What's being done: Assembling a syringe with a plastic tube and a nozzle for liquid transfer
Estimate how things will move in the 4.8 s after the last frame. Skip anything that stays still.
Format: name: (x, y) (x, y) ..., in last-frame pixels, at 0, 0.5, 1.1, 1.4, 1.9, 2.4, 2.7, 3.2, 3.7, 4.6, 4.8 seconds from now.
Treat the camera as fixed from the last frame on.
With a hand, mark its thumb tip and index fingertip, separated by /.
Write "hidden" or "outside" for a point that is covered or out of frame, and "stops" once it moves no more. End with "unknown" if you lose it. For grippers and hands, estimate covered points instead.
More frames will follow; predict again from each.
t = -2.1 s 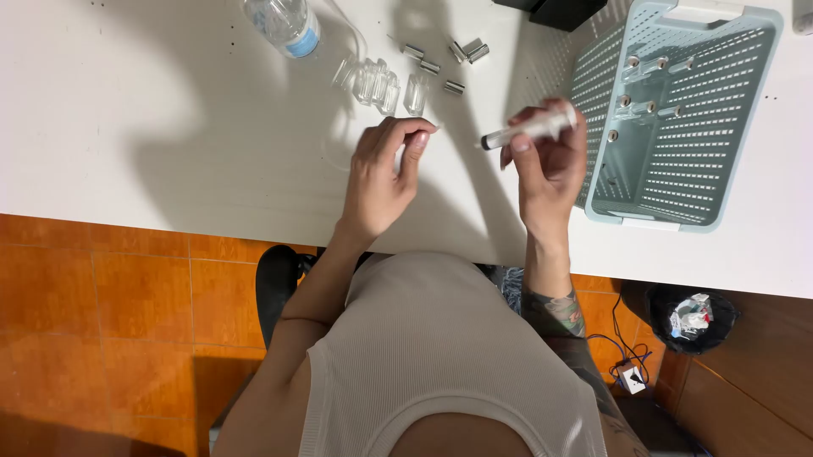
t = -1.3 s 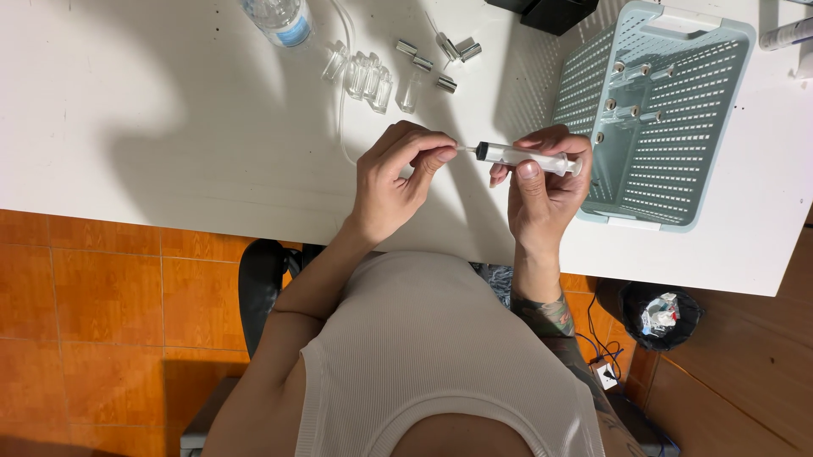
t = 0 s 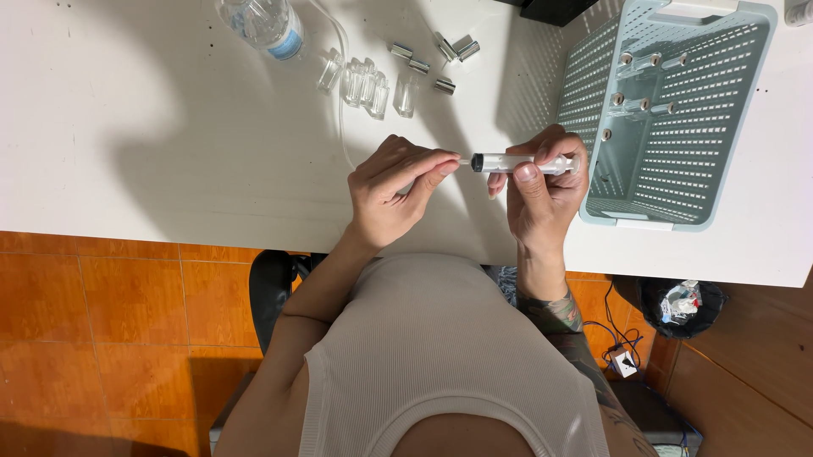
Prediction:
clear plastic syringe: (518, 164) (522, 170) (546, 160) (549, 164) (573, 157) (606, 152) (592, 153) (574, 157) (557, 160) (452, 203) (437, 196)
clear plastic tube with blue clamp: (347, 161) (363, 161) (386, 147) (393, 147) (428, 156) (451, 149) (446, 141) (432, 142) (415, 145) (350, 209) (333, 206)
left hand: (446, 162)/(454, 157) (455, 174)/(460, 169) (483, 157)/(495, 153) (486, 163)/(500, 159) (488, 176)/(465, 129) (469, 162)/(474, 131) (453, 147)/(463, 137) (429, 157)/(443, 122) (408, 159)/(417, 125) (419, 224)/(433, 151) (404, 206)/(443, 193)
right hand: (526, 165)/(541, 163) (530, 170)/(547, 169) (556, 157)/(568, 157) (559, 160)/(569, 161) (588, 153)/(598, 151) (627, 151)/(629, 151) (615, 149)/(621, 148) (590, 155)/(597, 156) (568, 157)/(577, 157) (443, 210)/(469, 197) (442, 218)/(471, 172)

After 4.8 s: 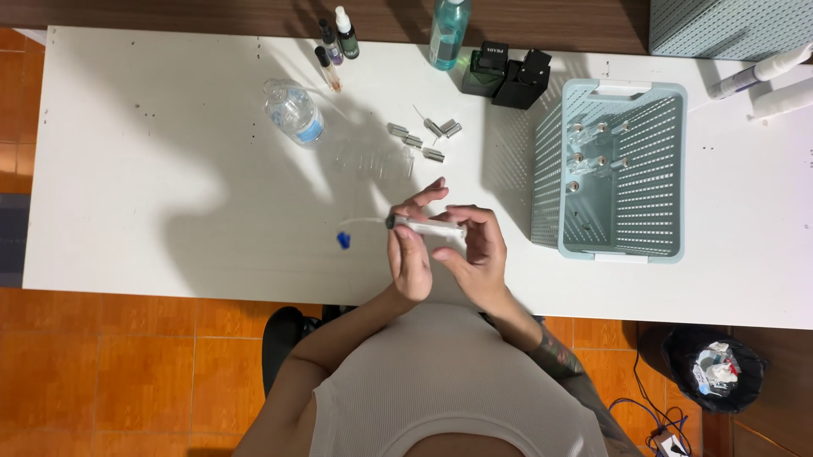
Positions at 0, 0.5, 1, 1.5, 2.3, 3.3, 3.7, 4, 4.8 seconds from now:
clear plastic syringe: (427, 228) (435, 204) (437, 208) (432, 210) (427, 211) (423, 215) (424, 218) (423, 217) (441, 215)
clear plastic tube with blue clamp: (343, 239) (356, 186) (358, 188) (358, 188) (353, 184) (349, 180) (347, 180) (347, 177) (368, 165)
left hand: (398, 232)/(430, 224) (405, 203)/(447, 191) (408, 203)/(445, 202) (403, 202)/(439, 202) (393, 196)/(429, 199) (385, 192)/(424, 198) (383, 190)/(421, 196) (380, 188)/(419, 194) (392, 191)/(452, 186)
right hand: (434, 250)/(455, 212) (459, 237)/(456, 237) (461, 245)/(464, 251) (455, 247)/(458, 253) (451, 254)/(453, 259) (450, 262)/(453, 265) (452, 263)/(453, 264) (452, 264)/(454, 266) (457, 280)/(448, 272)

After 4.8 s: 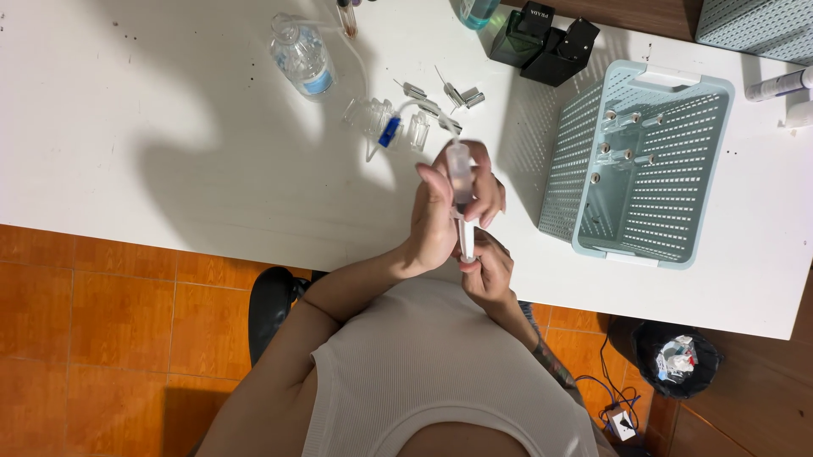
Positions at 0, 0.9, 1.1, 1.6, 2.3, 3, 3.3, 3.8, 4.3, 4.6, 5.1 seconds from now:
clear plastic syringe: (462, 197) (470, 203) (474, 208) (476, 209) (480, 210) (483, 202) stops
clear plastic tube with blue clamp: (389, 131) (401, 134) (405, 138) (403, 141) (417, 147) (420, 143) (420, 141) (419, 141) (419, 144) stops
left hand: (417, 166)/(485, 169) (464, 201)/(490, 223) (468, 204)/(493, 229) (468, 208)/(493, 232) (471, 210)/(496, 232) (475, 204)/(499, 225) (474, 201)/(500, 222) (475, 201)/(502, 221) (473, 202)/(500, 222) stops
right hand: (468, 267)/(457, 255) (479, 270)/(477, 266) (480, 270)/(478, 270) (481, 265)/(478, 268) (484, 262)/(477, 261) (486, 262)/(484, 265) (485, 248)/(488, 264) (490, 237)/(482, 243) (488, 236)/(476, 239) (484, 236)/(475, 242) (482, 232)/(485, 257)

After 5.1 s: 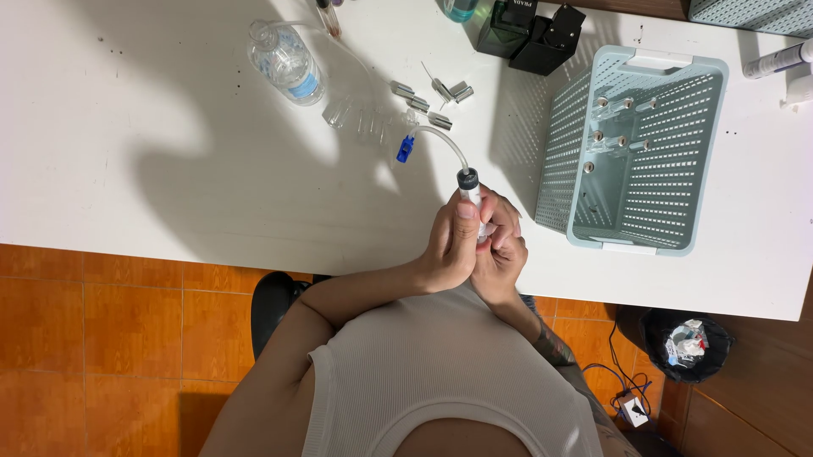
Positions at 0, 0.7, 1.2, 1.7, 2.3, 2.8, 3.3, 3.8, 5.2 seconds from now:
clear plastic syringe: (474, 201) (468, 191) (457, 191) (451, 188) (448, 186) (446, 186) (445, 192) (447, 190) (604, 211)
clear plastic tube with blue clamp: (405, 149) (400, 146) (393, 143) (386, 138) (383, 128) (381, 125) (377, 124) (368, 129) (431, 184)
left hand: (461, 207)/(490, 223) (456, 196)/(485, 213) (443, 194)/(475, 209) (431, 184)/(463, 200) (424, 173)/(460, 192) (420, 167)/(457, 184) (414, 162)/(451, 181) (409, 161)/(448, 179) (505, 217)/(510, 210)
right hand: (474, 230)/(479, 254) (479, 235)/(472, 248) (473, 240)/(471, 257) (471, 241)/(466, 250) (467, 242)/(461, 246) (467, 244)/(463, 251) (469, 249)/(466, 258) (472, 250)/(468, 258) (589, 228)/(580, 186)

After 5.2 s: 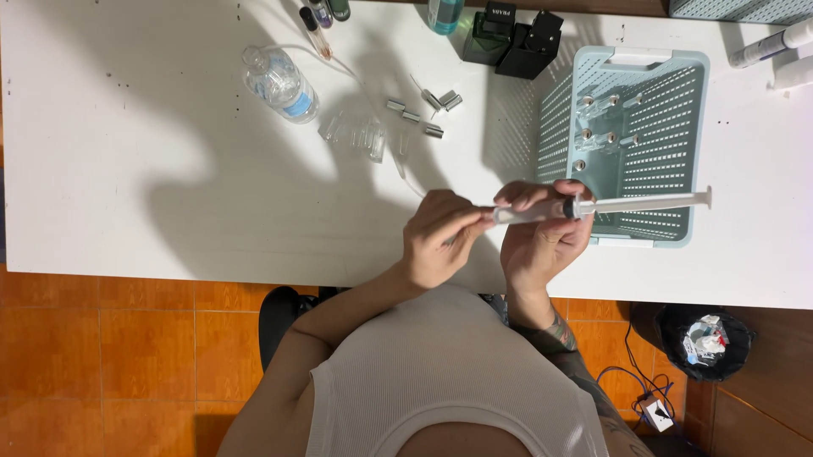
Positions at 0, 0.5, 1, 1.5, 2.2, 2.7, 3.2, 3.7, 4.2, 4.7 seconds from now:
clear plastic syringe: (584, 207) (593, 215) (603, 210) (697, 222) (456, 198) (469, 184) (465, 187) (462, 182) (447, 194) (515, 189)
clear plastic tube with blue clamp: (417, 192) (437, 213) (447, 220) (409, 220) (415, 209) (419, 186) (415, 191) (423, 203) (377, 176) (296, 202)
left hand: (490, 219)/(494, 211) (481, 231)/(499, 232) (486, 236)/(496, 257) (449, 242)/(452, 266) (327, 175)/(372, 175) (402, 181)/(416, 164) (406, 189)/(415, 168) (419, 199)/(431, 186) (424, 220)/(435, 211) (312, 201)/(332, 199)
right hand: (570, 225)/(561, 185) (574, 231)/(577, 182) (587, 226)/(585, 194) (669, 231)/(706, 218) (419, 213)/(415, 196) (435, 196)/(424, 180) (429, 200)/(424, 186) (433, 204)/(426, 198) (436, 223)/(422, 203) (499, 197)/(486, 173)

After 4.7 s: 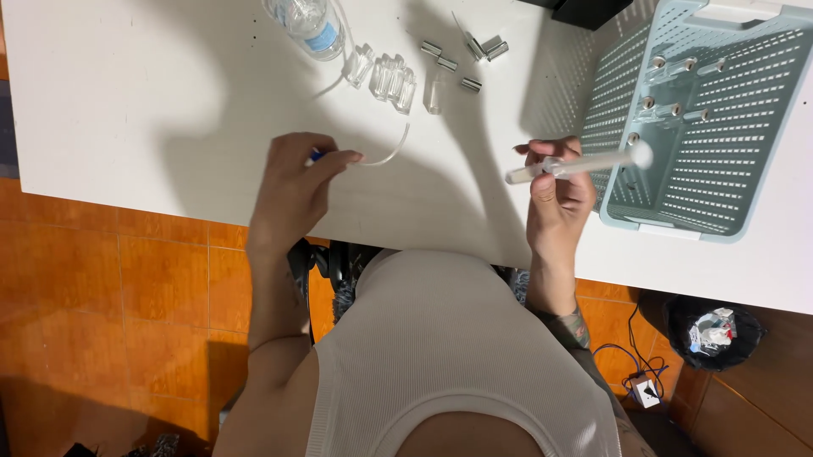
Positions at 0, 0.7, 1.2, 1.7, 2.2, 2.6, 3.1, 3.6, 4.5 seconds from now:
clear plastic syringe: (565, 166) (536, 194) (532, 192) (590, 207) (577, 203) (565, 180) (576, 163) (610, 163) (613, 161)
clear plastic tube with blue clamp: (316, 156) (380, 183) stops
small clear glass vial: (436, 93) (436, 93) (448, 116) (460, 145) (466, 164) (451, 161) (456, 161) (485, 156) (495, 156)
left hand: (333, 157)/(356, 156) (472, 112)/(432, 86) (463, 125)/(449, 100) (472, 155)/(466, 126) (474, 173)/(476, 150) (461, 172)/(460, 151) (467, 169)/(464, 149) (494, 167)/(491, 145) (503, 168)/(502, 143)
right hand: (546, 174)/(533, 144) (545, 276)/(538, 157) (548, 293)/(532, 174) (703, 311)/(587, 183) (722, 259)/(557, 187) (709, 214)/(564, 171) (748, 175)/(579, 154) (773, 178)/(593, 155) (772, 170)/(608, 157)

